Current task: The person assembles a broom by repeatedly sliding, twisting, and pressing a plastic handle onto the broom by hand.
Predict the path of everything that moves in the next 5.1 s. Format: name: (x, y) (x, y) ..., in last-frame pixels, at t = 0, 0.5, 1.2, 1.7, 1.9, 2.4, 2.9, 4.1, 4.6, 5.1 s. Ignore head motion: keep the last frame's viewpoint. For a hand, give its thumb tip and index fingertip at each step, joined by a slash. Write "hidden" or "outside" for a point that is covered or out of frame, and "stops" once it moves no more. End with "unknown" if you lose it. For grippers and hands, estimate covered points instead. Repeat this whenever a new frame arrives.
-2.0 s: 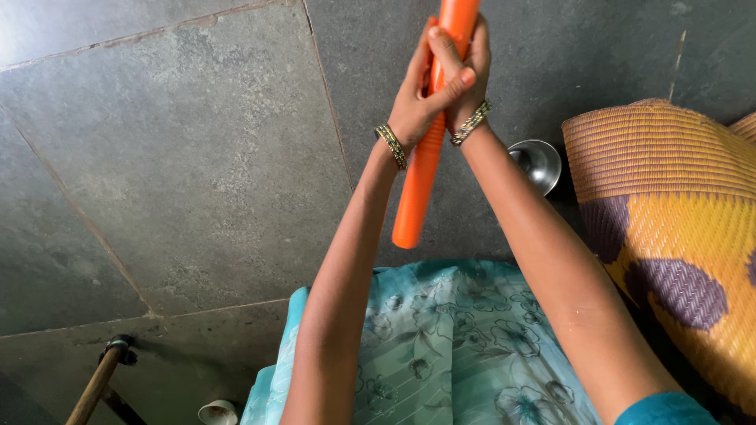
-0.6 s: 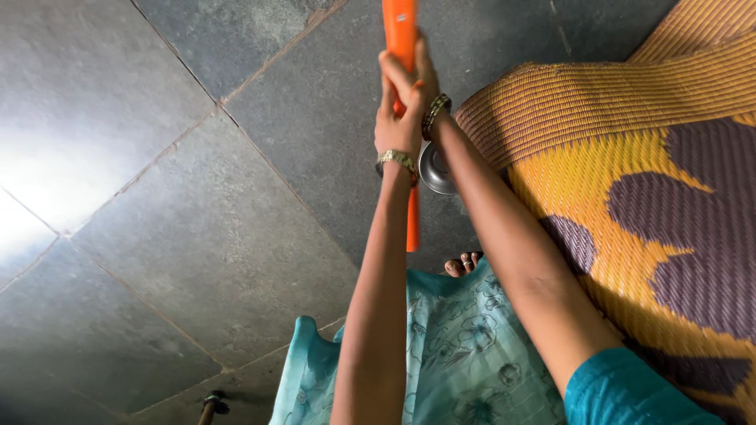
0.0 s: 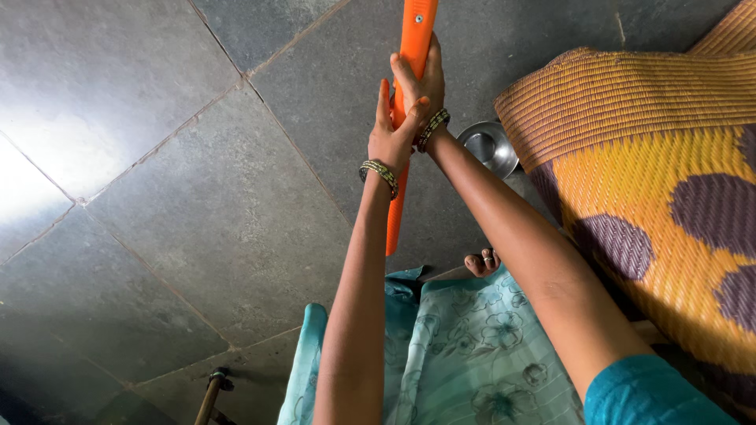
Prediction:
grass broom with orange plastic handle: (417, 31) (352, 54) (322, 76) (294, 112) (296, 114) (323, 161) (276, 183) (321, 159) (252, 185) (346, 162)
left hand: (420, 104)/(381, 79) (397, 107)/(352, 100) (337, 132)/(354, 129) (311, 160)/(333, 142) (307, 158)/(344, 139) (329, 197)/(365, 192) (335, 248)/(315, 197) (347, 211)/(376, 215) (281, 226)/(295, 206) (394, 238)/(369, 171)
right hand: (395, 60)/(417, 27) (354, 97)/(356, 61) (325, 116)/(340, 86) (316, 126)/(320, 118) (315, 146)/(324, 120) (339, 192)/(354, 162) (294, 224)/(303, 198) (329, 189)/(337, 179) (312, 239)/(301, 215) (365, 223)/(368, 220)

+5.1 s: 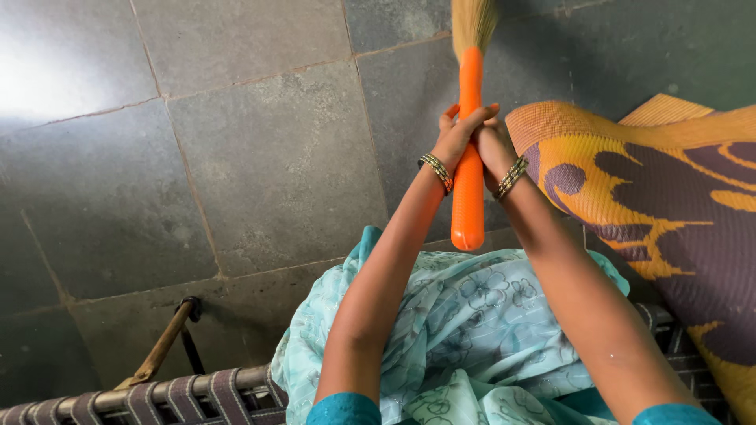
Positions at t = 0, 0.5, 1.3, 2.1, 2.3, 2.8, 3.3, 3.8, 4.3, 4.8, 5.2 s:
grass broom with orange plastic handle: (471, 76) (416, 73) (441, 72) (461, 58) (454, 58) (423, 61) (418, 67) (397, 80) (371, 85) (352, 92) (365, 96)
left hand: (491, 111)/(458, 109) (450, 98)/(416, 94) (441, 90)/(420, 98) (450, 94)/(441, 95) (452, 94)/(451, 101) (424, 122)/(410, 113) (421, 131)/(402, 117) (404, 150)/(392, 136) (408, 171)/(380, 147) (389, 161)/(364, 142) (403, 166)/(392, 163)
right hand: (463, 117)/(460, 123) (435, 112)/(424, 110) (430, 110)/(436, 101) (452, 94)/(466, 73) (453, 104)/(463, 89) (422, 111)/(426, 98) (420, 115)/(413, 104) (401, 127)/(395, 126) (390, 129)/(387, 127) (368, 123)/(370, 124) (388, 153)/(386, 144)

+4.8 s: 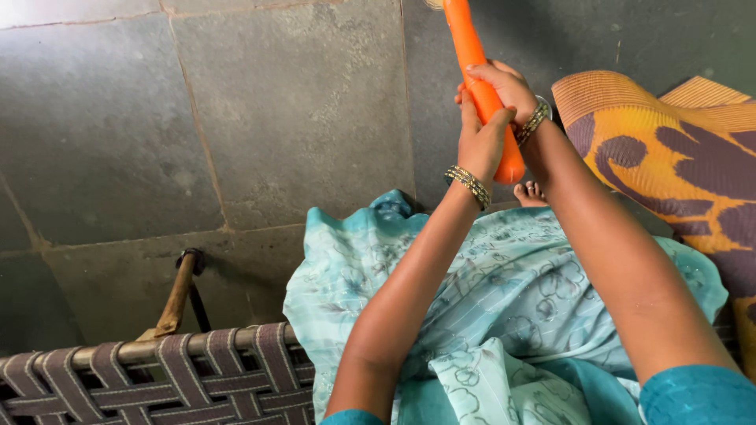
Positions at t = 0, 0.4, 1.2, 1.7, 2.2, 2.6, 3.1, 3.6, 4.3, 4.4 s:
grass broom with orange plastic handle: (462, 26) (477, 33) (486, 23) (527, 3) (468, 12) (542, 21) (454, 9) outside (511, 24) (495, 23)
left hand: (508, 113)/(463, 90) (518, 121)/(485, 118) (511, 96)/(472, 91) (516, 99)/(490, 71) (496, 99)/(460, 81) (521, 98)/(501, 82) (469, 84)/(468, 88) (536, 118)/(503, 84) (497, 93)/(462, 84) (497, 93)/(464, 85)
right hand: (473, 68)/(465, 70) (502, 104)/(490, 94) (484, 104)/(482, 95) (495, 97)/(498, 78) (483, 99)/(476, 82) (503, 88)/(507, 81) (488, 94)/(475, 91) (535, 61)/(523, 62) (512, 88)/(511, 59) (509, 88)/(504, 57)

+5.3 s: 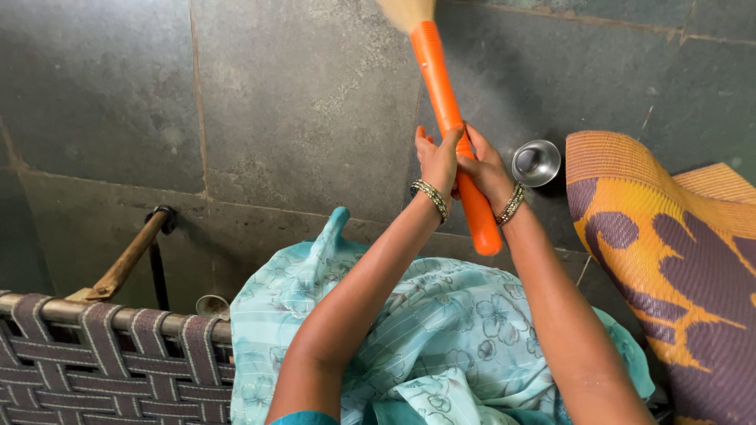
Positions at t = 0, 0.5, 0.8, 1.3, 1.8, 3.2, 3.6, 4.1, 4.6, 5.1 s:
grass broom with orange plastic handle: (431, 61) (447, 45) (416, 54) (336, 59) (317, 49) (103, 155) (134, 169) (131, 164) (181, 164) (123, 156)
left hand: (459, 127)/(418, 127) (456, 130)/(418, 130) (456, 126)/(406, 135) (396, 108)/(386, 113) (400, 112)/(373, 103) (175, 219)/(139, 192) (136, 207)/(112, 181) (146, 191)/(119, 165) (167, 197)/(126, 158) (158, 215)/(136, 180)
right hand: (452, 152)/(449, 124) (448, 151)/(454, 118) (432, 161)/(434, 143) (430, 145)/(417, 138) (435, 140)/(425, 133) (149, 197)/(159, 195) (172, 192)/(174, 190) (178, 229)/(180, 200) (219, 220)/(226, 192) (168, 221)/(173, 204)

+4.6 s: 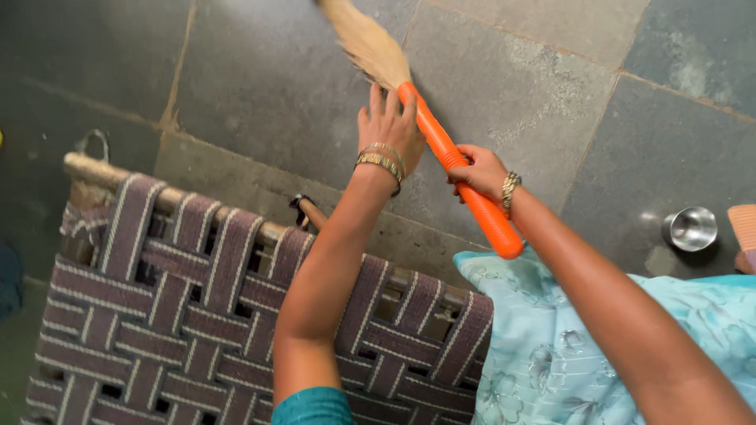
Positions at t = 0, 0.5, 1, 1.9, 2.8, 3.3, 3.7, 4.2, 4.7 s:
grass broom with orange plastic handle: (422, 113) (429, 77) (516, 114) (571, 135) (632, 139) (566, 168) (513, 88) (500, 79) (515, 63)
left hand: (423, 135)/(413, 84) (436, 144)/(425, 104) (437, 134)/(419, 89) (429, 166)/(429, 122) (422, 162)/(421, 116) (412, 158)/(408, 114) (429, 152)/(424, 107) (431, 154)/(432, 114) (462, 186)/(465, 136)
right hand: (448, 175)/(443, 154) (440, 154)/(436, 142) (512, 171)/(511, 162) (558, 206)/(561, 195) (598, 195)/(598, 185) (532, 190)/(535, 190) (492, 146)/(492, 137) (463, 164)/(496, 129) (466, 171)/(510, 128)

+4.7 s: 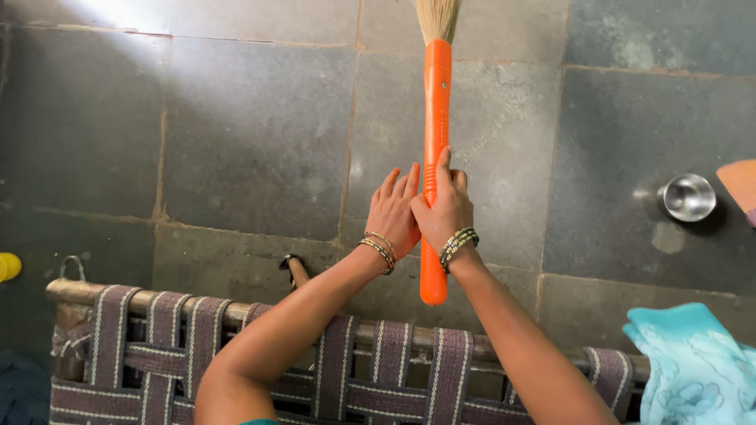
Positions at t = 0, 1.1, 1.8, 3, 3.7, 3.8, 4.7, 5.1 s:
grass broom with orange plastic handle: (438, 85) (397, 71) (419, 123) (439, 124) (449, 138) (443, 143) (424, 146) (418, 150)
left hand: (423, 211)/(413, 163) (395, 111)/(429, 111) (413, 166)/(417, 155) (364, 178)/(365, 156) (369, 179)/(367, 161) (370, 177)/(368, 160) (354, 208)/(352, 167) (342, 200)/(346, 175)
right hand: (420, 197)/(452, 146) (395, 191)/(420, 138) (389, 195)/(417, 168) (432, 186)/(448, 179) (424, 192)/(448, 189) (419, 197)/(468, 186) (405, 204)/(457, 191) (398, 206)/(450, 193)

